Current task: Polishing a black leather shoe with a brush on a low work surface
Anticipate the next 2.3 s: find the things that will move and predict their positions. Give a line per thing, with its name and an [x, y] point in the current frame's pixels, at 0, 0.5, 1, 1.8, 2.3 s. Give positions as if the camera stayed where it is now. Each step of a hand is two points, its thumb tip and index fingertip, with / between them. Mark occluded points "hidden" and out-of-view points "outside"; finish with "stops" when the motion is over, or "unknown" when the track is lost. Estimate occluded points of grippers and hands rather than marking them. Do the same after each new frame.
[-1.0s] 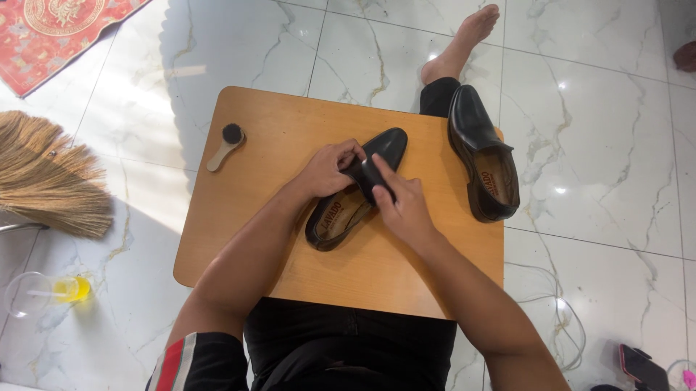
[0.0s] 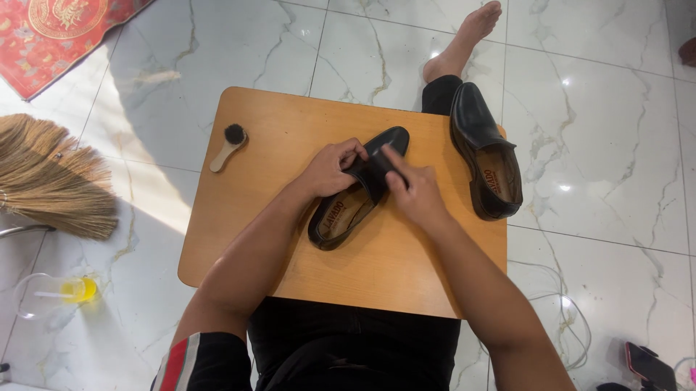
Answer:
black polishing brush: [389, 166] [402, 154] [388, 163] [380, 172] [371, 184]
right hand: [390, 175]/[385, 149] [397, 165]/[393, 139] [390, 174]/[388, 144] [384, 179]/[380, 150] [371, 194]/[371, 158]

